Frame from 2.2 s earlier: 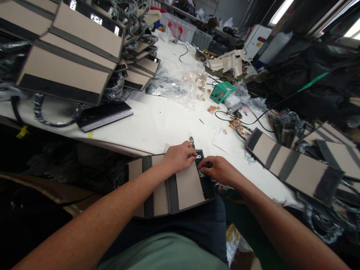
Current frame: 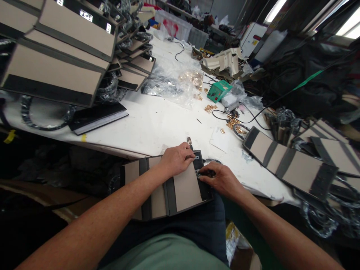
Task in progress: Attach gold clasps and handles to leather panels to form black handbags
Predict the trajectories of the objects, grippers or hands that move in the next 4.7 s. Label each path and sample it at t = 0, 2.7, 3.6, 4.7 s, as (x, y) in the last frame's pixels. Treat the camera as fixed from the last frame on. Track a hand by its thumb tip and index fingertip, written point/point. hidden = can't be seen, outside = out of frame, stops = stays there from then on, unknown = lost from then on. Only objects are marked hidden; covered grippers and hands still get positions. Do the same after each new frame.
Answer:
tape-wrapped hand tool: (209, 173) (206, 143) (215, 146) (224, 151)
left hand: (193, 159)/(194, 159) (191, 157)/(185, 158) stops
right hand: (202, 178)/(200, 173) (196, 136)/(201, 149) (208, 138)/(210, 151) (213, 141)/(214, 155)

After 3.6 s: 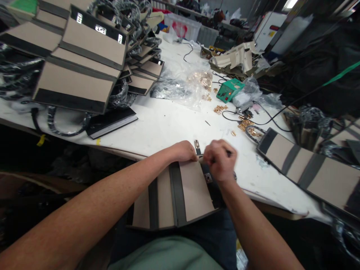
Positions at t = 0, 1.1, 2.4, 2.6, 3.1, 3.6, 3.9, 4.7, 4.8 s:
black and beige handbag panel with handle and gold clasp: (174, 195) (176, 196) (167, 197) (167, 188) (170, 187) (169, 188) (169, 187) stops
tape-wrapped hand tool: (223, 154) (233, 159) (228, 229) (215, 226) (213, 223) (212, 223) (212, 222) (215, 175) (212, 174)
left hand: (197, 162)/(190, 162) (199, 161)/(193, 163) (197, 219)/(200, 186) (186, 214)/(196, 188) (185, 210)/(203, 189) (189, 212)/(202, 187) stops
right hand: (215, 145)/(218, 160) (220, 148)/(222, 162) (213, 198)/(213, 203) (207, 198)/(208, 203) (209, 194)/(210, 199) (208, 194)/(209, 199) (208, 194)/(209, 199) (233, 157)/(232, 171) (228, 157)/(229, 171)

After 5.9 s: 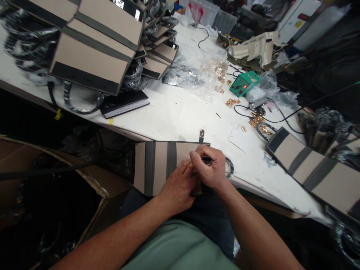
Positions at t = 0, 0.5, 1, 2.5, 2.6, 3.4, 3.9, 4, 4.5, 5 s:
black and beige handbag panel with handle and gold clasp: (172, 169) (173, 168) (178, 181) (221, 208) (217, 200) (204, 162) (166, 216) (173, 194) (182, 172) (178, 169)
tape-wrapped hand tool: (206, 160) (218, 158) outside (257, 187) (246, 182) (204, 227) (253, 237) (249, 210) (232, 168) (225, 166)
left hand: (193, 191)/(207, 171) (193, 193)/(206, 173) (201, 200)/(217, 180) (223, 186)/(219, 162) (215, 175)/(213, 162) (200, 137)/(202, 131) (186, 175)/(191, 160) (200, 163)/(199, 156) (198, 143)/(202, 138) (208, 144)/(202, 141)
right hand: (194, 153)/(202, 166) (216, 146)/(218, 160) unknown

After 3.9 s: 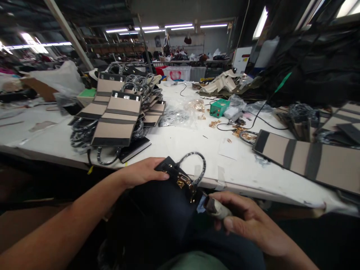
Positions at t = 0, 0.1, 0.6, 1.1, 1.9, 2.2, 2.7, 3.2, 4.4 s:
black and beige handbag panel with handle and gold clasp: (163, 210) (173, 204) (182, 189) (180, 188) (181, 189) (182, 189) (183, 186) (183, 186) (184, 184)
tape-wrapped hand tool: (218, 210) (219, 196) (217, 174) (214, 174) (210, 173) (210, 172) (209, 171) stops
left hand: (170, 180)/(176, 172) (187, 175)/(189, 171) (192, 163)/(194, 157) (199, 161)/(195, 161) (196, 164)/(196, 160) (195, 164)/(196, 160) (196, 163)/(196, 160) stops
right hand: (225, 223)/(208, 201) (225, 206)/(213, 187) (216, 170)/(210, 169) (210, 170)/(204, 168) (206, 166)/(199, 165) (205, 166)/(199, 165) (204, 165)/(198, 165) (203, 165)/(201, 166) (203, 165)/(201, 166)

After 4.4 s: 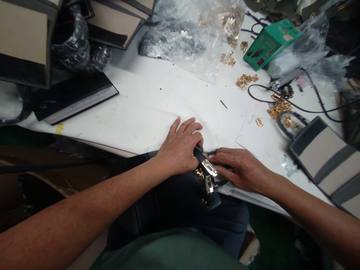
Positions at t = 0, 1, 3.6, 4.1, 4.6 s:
black and beige handbag panel with handle and gold clasp: (172, 192) hidden hidden outside (230, 233)

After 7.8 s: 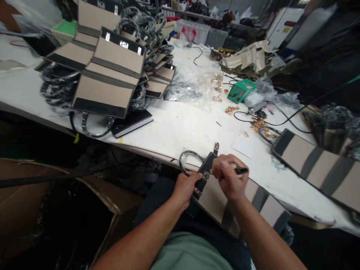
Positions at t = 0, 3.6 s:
black and beige handbag panel with handle and gold clasp: (239, 202) (206, 166)
left hand: (203, 173)/(200, 179) (207, 176)/(207, 168)

